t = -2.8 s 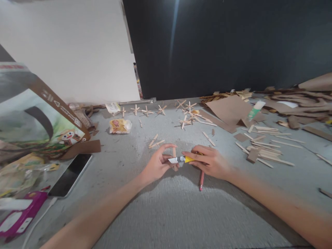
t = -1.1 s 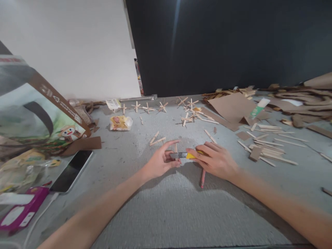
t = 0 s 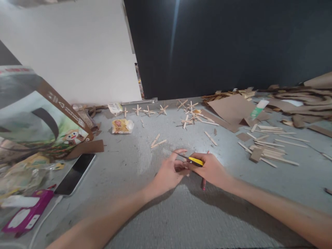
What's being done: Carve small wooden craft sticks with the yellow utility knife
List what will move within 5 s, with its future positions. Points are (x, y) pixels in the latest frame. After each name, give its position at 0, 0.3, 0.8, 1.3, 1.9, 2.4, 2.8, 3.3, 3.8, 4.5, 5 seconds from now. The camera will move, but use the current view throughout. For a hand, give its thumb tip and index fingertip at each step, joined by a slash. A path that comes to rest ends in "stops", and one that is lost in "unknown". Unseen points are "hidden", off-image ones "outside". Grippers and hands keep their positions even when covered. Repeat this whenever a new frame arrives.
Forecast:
yellow utility knife: (192, 160) (194, 161) (200, 153) (193, 155) (193, 156) (191, 158) stops
small wooden craft stick: (185, 163) (186, 165) (176, 153) (177, 155) (177, 155) (179, 158) (179, 159) stops
left hand: (192, 173)/(188, 153) (193, 174)/(188, 154) (185, 161)/(177, 143) (179, 160)/(180, 144) (179, 159)/(181, 145) (176, 165)/(183, 149) (178, 164)/(183, 151) (184, 165)/(183, 151) (186, 165)/(183, 153) (186, 167)/(183, 154) (182, 165)/(184, 153)
right hand: (185, 162)/(189, 169) (186, 164)/(191, 172) (196, 154)/(192, 154) (195, 158)/(190, 154) (196, 158)/(189, 155) (194, 161)/(186, 157) stops

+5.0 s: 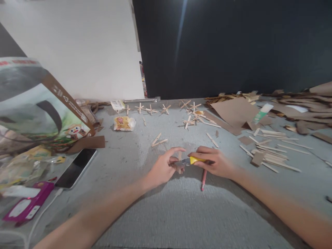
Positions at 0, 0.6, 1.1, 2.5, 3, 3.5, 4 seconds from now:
yellow utility knife: (193, 160) (192, 160) (192, 161) (195, 159) (194, 156) (192, 155) (192, 153)
small wooden craft stick: (180, 161) (179, 161) hidden (178, 159) (177, 158) (175, 155) (173, 152)
right hand: (195, 162)/(187, 159) (195, 163)/(185, 158) (194, 164)/(184, 159) (197, 160)/(190, 157) (195, 158)/(189, 154) (193, 158)/(189, 154) (194, 154)/(191, 153)

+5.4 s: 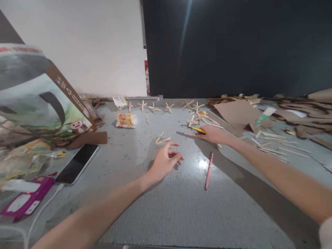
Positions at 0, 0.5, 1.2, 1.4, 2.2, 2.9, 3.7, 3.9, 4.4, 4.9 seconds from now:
yellow utility knife: (198, 129) (192, 149) (198, 147) (200, 147) (199, 148) (196, 148) (192, 146) stops
small wooden craft stick: (175, 154) (178, 155) (181, 154) (182, 152) (184, 148) (180, 146) (177, 142) (177, 142) (179, 142) (182, 145)
left hand: (183, 154)/(178, 148) (181, 147)/(179, 148) (181, 147)/(177, 149) (181, 146)/(179, 150) (185, 155)/(184, 160) (183, 154)/(181, 158) (179, 145)/(177, 152) (179, 145)/(177, 152) (180, 146)/(178, 154) (182, 149)/(182, 156)
right hand: (195, 135)/(199, 137) (188, 158)/(194, 161) (190, 153)/(195, 160) (190, 152)/(196, 158) (188, 151)/(190, 154) (188, 151)/(195, 158) (193, 147)/(188, 146) (193, 147)/(188, 146) (194, 148)/(187, 147) (194, 148)/(183, 144)

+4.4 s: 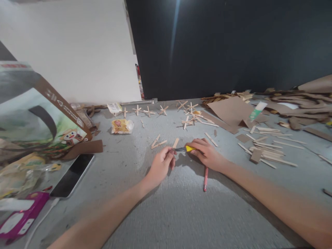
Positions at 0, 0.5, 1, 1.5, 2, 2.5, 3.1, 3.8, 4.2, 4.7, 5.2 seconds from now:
small wooden craft stick: (175, 145) (179, 147) (178, 147) (178, 147) (177, 147) (176, 146) (174, 145) (180, 149) (182, 153) (181, 153) (177, 146)
left hand: (176, 149)/(175, 157) (178, 151)/(179, 159) (178, 151)/(178, 157) (179, 152)/(179, 156) (178, 151)/(178, 160) (177, 150)/(177, 158) (175, 151)/(175, 156) (181, 154)/(180, 161) (182, 158)/(180, 165) (181, 157)/(180, 164) (178, 154)/(177, 158)
right hand: (190, 149)/(184, 149) (191, 149)/(180, 147) (190, 150)/(179, 146) (190, 150)/(179, 147) (191, 150)/(180, 147) (191, 150)/(179, 146) (190, 149)/(184, 145) (184, 150)/(187, 156) (181, 155)/(188, 161) (183, 154)/(189, 160) (191, 152)/(182, 146)

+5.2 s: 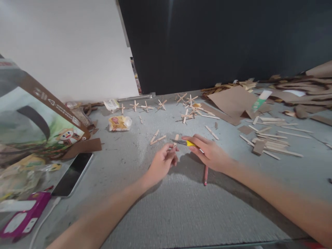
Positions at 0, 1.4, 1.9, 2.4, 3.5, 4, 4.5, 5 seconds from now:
right hand: (190, 147)/(180, 141) (192, 148)/(185, 147) (190, 146)/(192, 155) (191, 147)/(183, 145) (189, 146)/(178, 142) stops

